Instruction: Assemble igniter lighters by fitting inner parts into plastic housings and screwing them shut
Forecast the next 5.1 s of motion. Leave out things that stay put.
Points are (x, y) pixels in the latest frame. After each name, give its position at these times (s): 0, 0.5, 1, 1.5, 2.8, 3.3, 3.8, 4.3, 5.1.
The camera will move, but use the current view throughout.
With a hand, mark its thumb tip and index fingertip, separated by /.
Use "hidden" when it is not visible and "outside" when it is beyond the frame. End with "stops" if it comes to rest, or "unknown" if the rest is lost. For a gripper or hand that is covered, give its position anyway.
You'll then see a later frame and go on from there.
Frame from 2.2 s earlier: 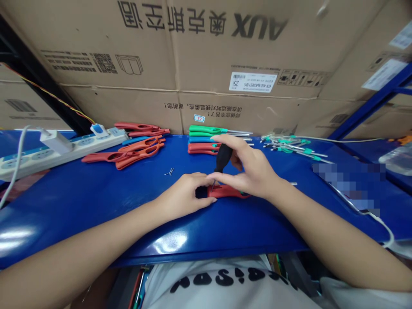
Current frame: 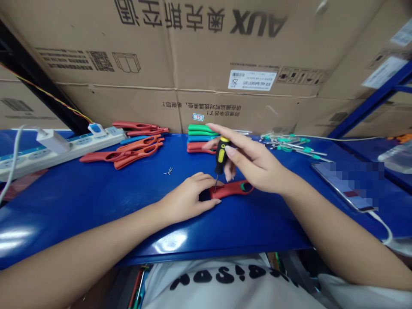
black and yellow screwdriver: (221, 159) (223, 161) (222, 160) (228, 162) (227, 163) (221, 161) (220, 164) (220, 166) (231, 163)
right hand: (227, 153)/(207, 135) (216, 166)/(208, 143) (228, 151)/(210, 141) (223, 160)/(213, 145) (219, 165)/(212, 150) (225, 156)/(208, 145) (219, 165)/(207, 153) (220, 163)/(211, 159) (211, 177)/(222, 160)

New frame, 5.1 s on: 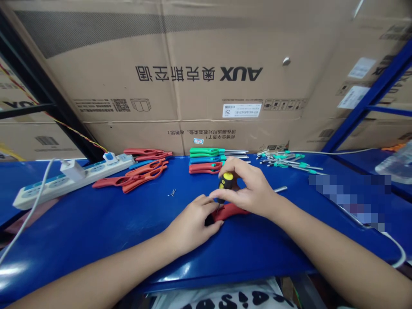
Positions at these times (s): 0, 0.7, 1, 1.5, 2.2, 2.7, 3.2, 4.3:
black and yellow screwdriver: (226, 184) (261, 144) (275, 147) (270, 151) (263, 165) stops
assembled red lighter: (232, 210) (228, 209) (228, 181) (215, 153) (214, 155) stops
red housing base half: hidden hidden hidden hidden hidden hidden (151, 154) (217, 204)
red housing cover half: hidden hidden hidden hidden hidden hidden (151, 151) (216, 202)
left hand: (222, 221)/(225, 213) (202, 220)/(209, 211) (207, 186)/(209, 186) (202, 156)/(200, 159) (201, 154)/(203, 147) (161, 143)/(157, 142) (157, 149)/(156, 143) (209, 210)/(213, 197)
right hand: (210, 197)/(218, 181) (253, 151)/(257, 141) (271, 148)/(273, 142) (269, 154)/(269, 149) (260, 167)/(257, 159) (257, 169)/(256, 161) (256, 163)/(255, 159) (235, 210)/(238, 208)

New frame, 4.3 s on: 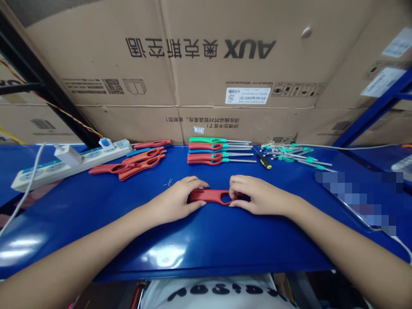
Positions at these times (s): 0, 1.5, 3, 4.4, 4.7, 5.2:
red housing base half: (212, 197) (217, 204) (212, 194) stops
red housing cover half: (212, 195) (215, 186) stops
wired igniter tube assembly: hidden (302, 156) (225, 196) (221, 201) (221, 202) (218, 199)
left hand: (204, 203)/(209, 190) (208, 211)/(210, 205) (213, 198)/(218, 194) (214, 208)/(222, 206) (218, 208)/(221, 204) (219, 206)/(219, 196)
right hand: (232, 204)/(235, 202) (303, 164)/(301, 161) (225, 201)/(220, 198) (226, 202)/(226, 204) (225, 205)/(222, 201) (237, 198)/(216, 199)

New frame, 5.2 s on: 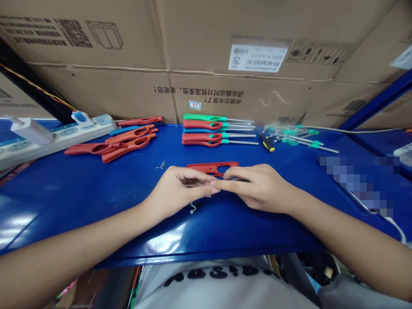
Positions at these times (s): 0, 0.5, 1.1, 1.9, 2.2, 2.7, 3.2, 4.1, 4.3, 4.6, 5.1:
wired igniter tube assembly: (218, 185) (238, 165) (239, 182) (239, 180) (238, 180) (234, 184) (227, 188) (230, 187) (234, 175) (237, 170) (239, 174)
left hand: (219, 192)/(218, 181) (212, 183)/(212, 160) (206, 178)/(212, 175) (207, 179)/(211, 178) (207, 177)/(209, 177) (218, 188)/(225, 177) (220, 189)/(224, 188) (223, 196)/(225, 183) (214, 191)/(217, 169) (207, 178)/(212, 169) (205, 178)/(211, 174)
right hand: (239, 183)/(216, 184) (246, 170)/(234, 166) (245, 186)/(234, 184) (242, 181)/(238, 183) (240, 179)/(233, 180) (232, 180)/(230, 187) (229, 192)/(224, 192) (224, 192)/(240, 197) (230, 178)/(242, 186) (233, 173)/(245, 181) (235, 177)/(244, 180)

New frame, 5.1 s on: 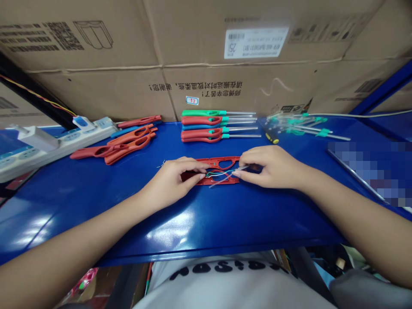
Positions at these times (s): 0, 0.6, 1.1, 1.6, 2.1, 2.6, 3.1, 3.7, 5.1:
wired igniter tube assembly: (240, 169) (240, 168) (239, 168) (239, 170) (241, 173) (240, 165) (232, 160) (232, 158) (240, 173)
left hand: (205, 175)/(212, 170) (206, 181)/(211, 174) (205, 184)/(211, 178) (204, 186)/(209, 180) (205, 186)/(208, 178) (205, 186)/(211, 179) (208, 181)/(211, 176) (209, 179)/(212, 183) (206, 177)/(212, 176)
right hand: (236, 172)/(246, 175) (235, 173)/(248, 175) (233, 172)/(248, 176) (232, 174)/(250, 178) (237, 178)/(252, 178) (239, 170)/(248, 169) (229, 160)/(245, 175) (230, 158)/(247, 172) (237, 179)/(246, 179)

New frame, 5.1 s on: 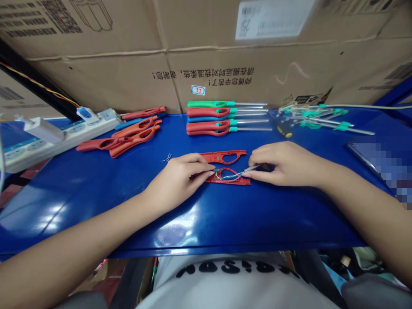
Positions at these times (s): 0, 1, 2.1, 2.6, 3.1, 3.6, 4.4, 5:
wired igniter tube assembly: (249, 169) (247, 166) (247, 170) (245, 170) (249, 173) (247, 172) (241, 172) (244, 173)
left hand: (212, 173)/(219, 172) (214, 171)/(218, 170) (214, 179)/(215, 167) (203, 181)/(215, 167) (209, 180)/(221, 169) (210, 181)/(218, 174) (207, 186)/(229, 180) (208, 185)/(225, 180)
right hand: (247, 176)/(256, 176) (247, 166)/(254, 171) (248, 169)/(253, 173) (250, 171)/(252, 174) (247, 172)/(254, 173) (245, 173)/(244, 170) (238, 174)/(237, 173) (243, 178)/(239, 178)

